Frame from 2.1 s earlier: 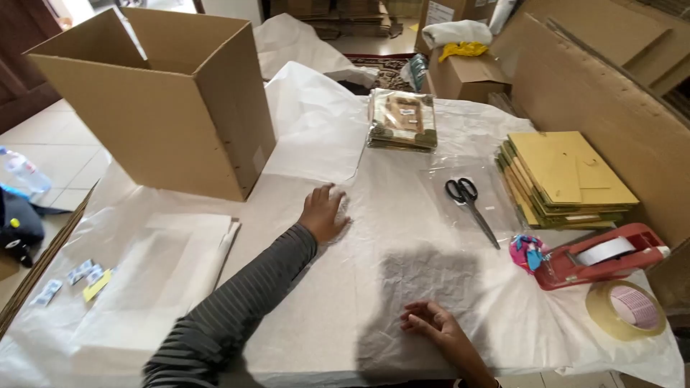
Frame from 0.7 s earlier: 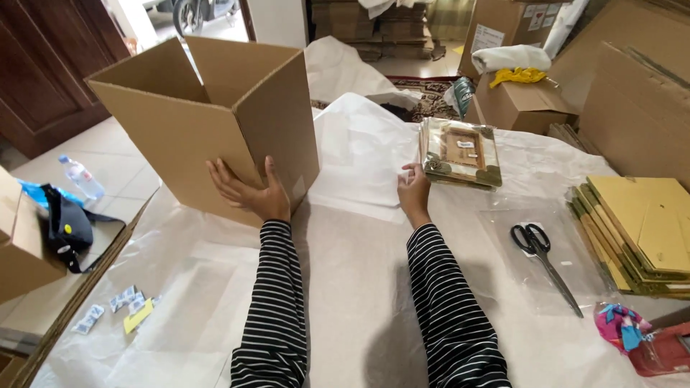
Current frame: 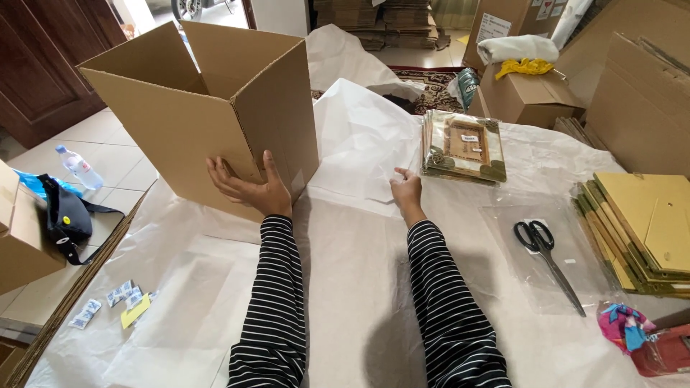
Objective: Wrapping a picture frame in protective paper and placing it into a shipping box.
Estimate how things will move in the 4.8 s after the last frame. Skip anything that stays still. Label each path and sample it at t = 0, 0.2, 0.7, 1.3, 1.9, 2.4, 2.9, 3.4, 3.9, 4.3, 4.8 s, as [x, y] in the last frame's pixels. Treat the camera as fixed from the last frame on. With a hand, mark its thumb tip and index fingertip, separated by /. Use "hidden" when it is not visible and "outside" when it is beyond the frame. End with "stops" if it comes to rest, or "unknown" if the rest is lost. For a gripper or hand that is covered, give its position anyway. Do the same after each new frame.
white wrapping paper sheet: [363, 145] [363, 143] [364, 141] [411, 128] [522, 282] outside outside [408, 360] [413, 356] [415, 358] [415, 366]
left hand: [264, 151]/[218, 157] [264, 151]/[220, 158] [263, 152]/[220, 157] [264, 154]/[218, 162] [394, 187]/[371, 161] [399, 343]/[398, 301] [370, 323]/[374, 279] [592, 352]/[602, 323] [588, 335]/[593, 313] [583, 333]/[583, 318] [597, 353]/[584, 324]
right hand: [392, 179]/[396, 168] [393, 178]/[394, 165] [383, 171]/[382, 151] [464, 149]/[454, 120] [647, 320]/[655, 279] outside outside [599, 338]/[613, 328] [606, 319]/[623, 306] [607, 329]/[622, 316] [609, 328]/[625, 316]

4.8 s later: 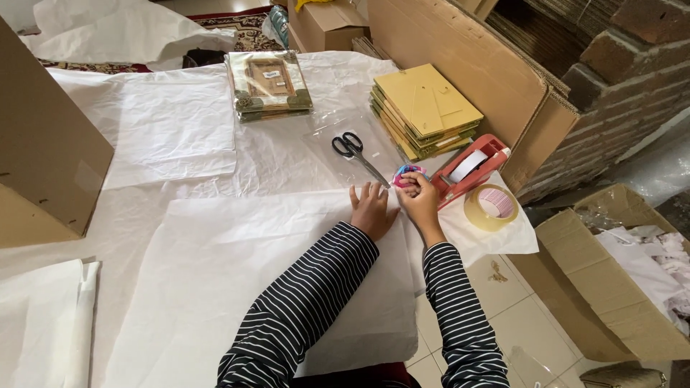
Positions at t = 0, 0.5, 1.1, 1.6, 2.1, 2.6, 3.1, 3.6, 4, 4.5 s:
left hand: [397, 210]/[386, 193] [397, 209]/[385, 193] [397, 210]/[386, 189] [395, 210]/[387, 190] [394, 211]/[387, 190] [387, 193]/[388, 189] [387, 191]/[389, 192] [385, 190]/[390, 189] [380, 187]/[385, 180] [387, 194]/[386, 181]
right hand: [397, 188]/[402, 176] [398, 188]/[401, 179] [396, 193]/[391, 192] [398, 196]/[394, 197] [397, 198]/[395, 198] [395, 197]/[397, 189] [398, 191]/[408, 179] [399, 189]/[406, 181] [386, 202]/[392, 190] [385, 199]/[391, 187]

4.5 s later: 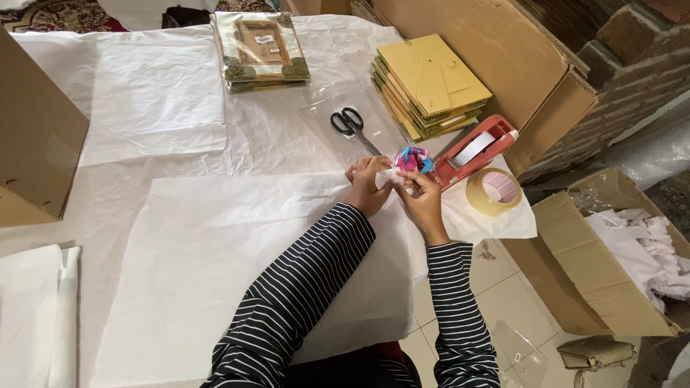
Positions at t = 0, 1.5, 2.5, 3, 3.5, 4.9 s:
white wrapping paper sheet: [256, 272] [254, 270] [251, 267] [252, 274] [292, 291] [250, 266]
left hand: [392, 179]/[392, 165] [394, 178]/[392, 164] [394, 182]/[392, 165] [395, 191]/[395, 167] stops
right hand: [391, 185]/[397, 172] [398, 183]/[399, 179] [394, 189]/[395, 192] [396, 186]/[398, 183] [400, 190]/[394, 184] [399, 179]/[401, 182]

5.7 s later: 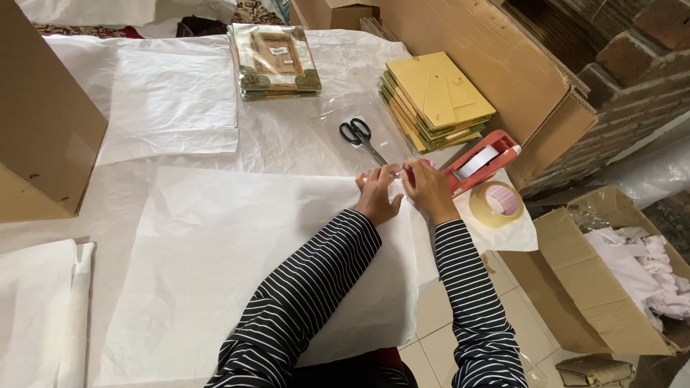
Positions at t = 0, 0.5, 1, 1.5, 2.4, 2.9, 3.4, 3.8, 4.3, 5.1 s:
white wrapping paper sheet: [261, 269] [261, 271] [262, 271] [262, 269] [267, 272] [270, 266] [278, 262] [288, 269] [292, 273] [286, 275]
left hand: [401, 198]/[398, 171] [401, 197]/[397, 168] [400, 198]/[398, 169] [400, 197]/[397, 169] [404, 189]/[400, 171] [407, 197]/[407, 178] [410, 189]/[407, 180] [376, 189]/[376, 179] [286, 317]/[287, 288] [265, 376]/[257, 333]
right hand: [403, 171]/[406, 170] [406, 182]/[404, 169] [404, 180]/[406, 179] [428, 155]/[435, 147] [459, 284]/[463, 287] [459, 312]/[469, 316] [481, 315]/[472, 335] [469, 325]/[473, 326] [469, 314]/[476, 318] [481, 309]/[490, 314]

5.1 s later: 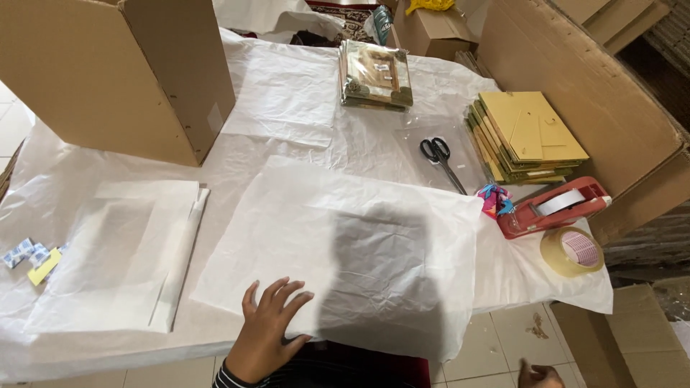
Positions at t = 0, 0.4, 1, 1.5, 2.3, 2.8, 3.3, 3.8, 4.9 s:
white wrapping paper sheet: [347, 254] [348, 254] [346, 257] [360, 272] [332, 233] [308, 230] stops
picture frame with green corners: [376, 71] [376, 71] [376, 71] [376, 71] [376, 71] [370, 72] [371, 74] [379, 65] [323, 252]
left hand: [307, 338]/[312, 297] [309, 335]/[312, 300] [286, 314]/[302, 296] [292, 259]/[304, 272] [244, 178]/[256, 175] [259, 187]/[251, 171] [256, 191]/[247, 174] [257, 193]/[248, 174] [251, 190]/[251, 172]
right hand: [522, 360]/[531, 369] [538, 351]/[537, 351] [535, 335]/[547, 333] [430, 249]/[444, 230] [400, 238]/[405, 216] [377, 93]/[378, 106] [382, 90]/[391, 101] [421, 86]/[429, 91] [365, 231]/[366, 234]

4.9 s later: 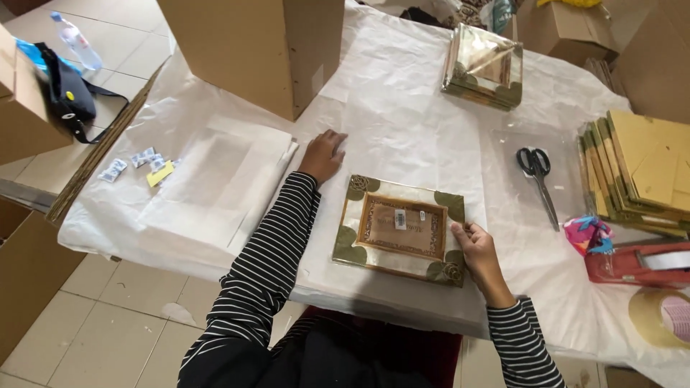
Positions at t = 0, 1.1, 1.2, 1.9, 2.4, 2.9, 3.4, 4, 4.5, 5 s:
white wrapping paper sheet: [394, 205] [394, 205] [394, 205] [394, 205] [394, 205] [417, 206] [410, 202] [385, 195] stops
picture frame with green corners: [401, 228] [404, 226] [404, 226] [405, 199] [404, 191] stops
left hand: [342, 152]/[347, 136] [348, 172]/[347, 151] [341, 173]/[346, 155] [337, 175]/[349, 157] [337, 184]/[347, 166] [334, 237]/[341, 208] [431, 225]/[441, 188] [464, 122]/[466, 110] [455, 99]/[448, 106] [466, 97]/[456, 103]
right hand: [448, 221]/[446, 224] [437, 285]/[464, 250] [430, 287]/[450, 247] [433, 252]/[450, 225] [459, 264]/[491, 235] [473, 292]/[497, 271] [460, 291]/[458, 268] [440, 286]/[437, 267] [440, 283]/[436, 269] [434, 287]/[433, 279]

